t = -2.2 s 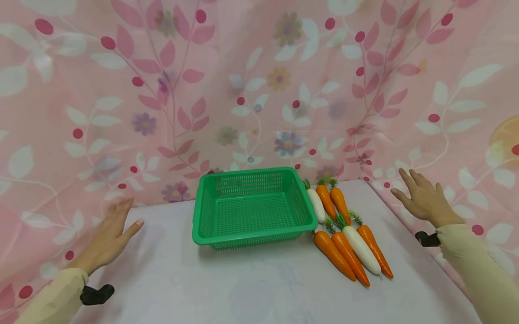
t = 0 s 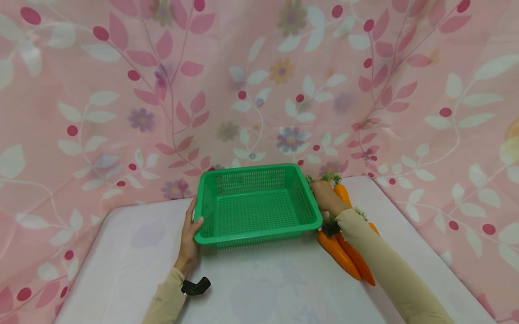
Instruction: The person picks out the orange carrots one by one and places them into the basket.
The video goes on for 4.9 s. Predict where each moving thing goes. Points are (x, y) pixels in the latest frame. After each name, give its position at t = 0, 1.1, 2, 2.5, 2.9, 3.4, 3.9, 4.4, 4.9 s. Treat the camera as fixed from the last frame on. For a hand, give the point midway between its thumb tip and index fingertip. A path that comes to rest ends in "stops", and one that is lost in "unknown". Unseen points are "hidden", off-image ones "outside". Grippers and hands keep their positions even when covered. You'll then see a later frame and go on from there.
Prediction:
orange carrot: hidden hidden hidden (311, 186) (312, 179) (316, 170) (319, 165) (291, 174) (270, 181)

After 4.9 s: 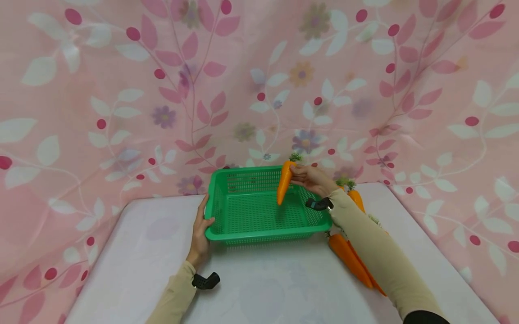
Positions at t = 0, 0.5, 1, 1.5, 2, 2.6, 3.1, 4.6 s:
orange carrot: (284, 182) (261, 190) (245, 196) (236, 207) (230, 210) (228, 212) hidden (229, 212)
right hand: (288, 167) (266, 175) (246, 182) (234, 193) (229, 196) (229, 198) unknown

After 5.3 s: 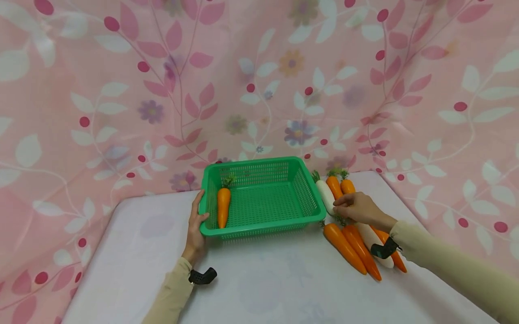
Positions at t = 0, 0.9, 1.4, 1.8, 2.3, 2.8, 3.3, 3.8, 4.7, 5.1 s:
orange carrot: (344, 248) (344, 248) (348, 252) (345, 251) (344, 248) (346, 247) (329, 224) (298, 201) (262, 197) (250, 201)
right hand: (333, 207) (331, 232) (324, 232) (319, 233) (322, 236) (326, 234) (314, 199) (294, 179) (262, 179) (248, 185)

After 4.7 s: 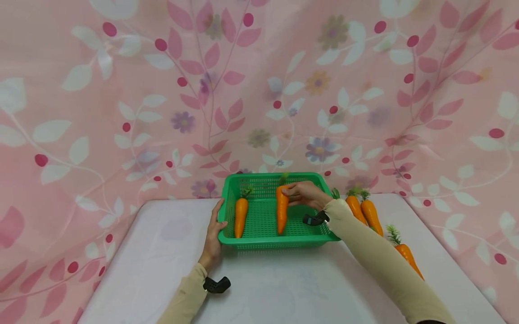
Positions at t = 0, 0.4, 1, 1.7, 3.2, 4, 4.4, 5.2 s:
orange carrot: (282, 209) (270, 212) (260, 215) (256, 217) stops
right hand: (281, 190) (267, 195) (257, 200) (255, 202) (259, 201) (312, 176) (347, 181) (363, 200)

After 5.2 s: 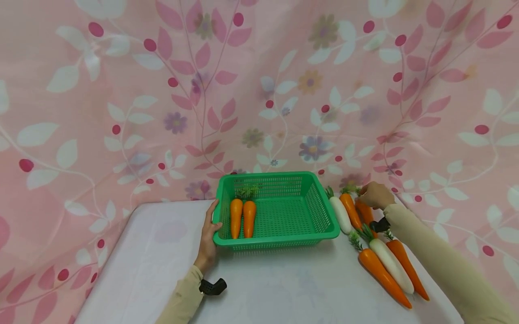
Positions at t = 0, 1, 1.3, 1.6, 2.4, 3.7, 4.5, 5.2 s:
orange carrot: (351, 210) (350, 210) (350, 210) (350, 210) (350, 211) (352, 202) (340, 195) (321, 192)
right hand: (356, 198) (341, 196) (341, 199) (340, 199) (340, 196) (346, 187) (339, 179) (321, 177)

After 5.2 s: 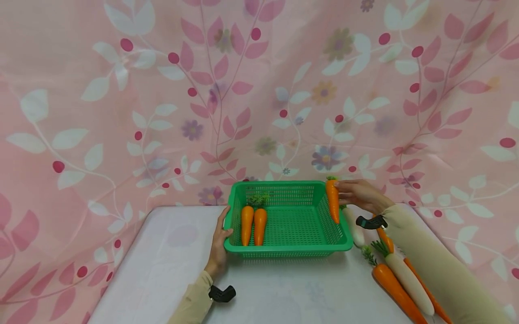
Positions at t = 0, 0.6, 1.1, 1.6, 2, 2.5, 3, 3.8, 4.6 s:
orange carrot: (333, 201) (310, 208) (296, 215) (284, 222) (279, 224) (276, 225) stops
right hand: (333, 186) (310, 192) (296, 198) (283, 206) (278, 210) (275, 212) stops

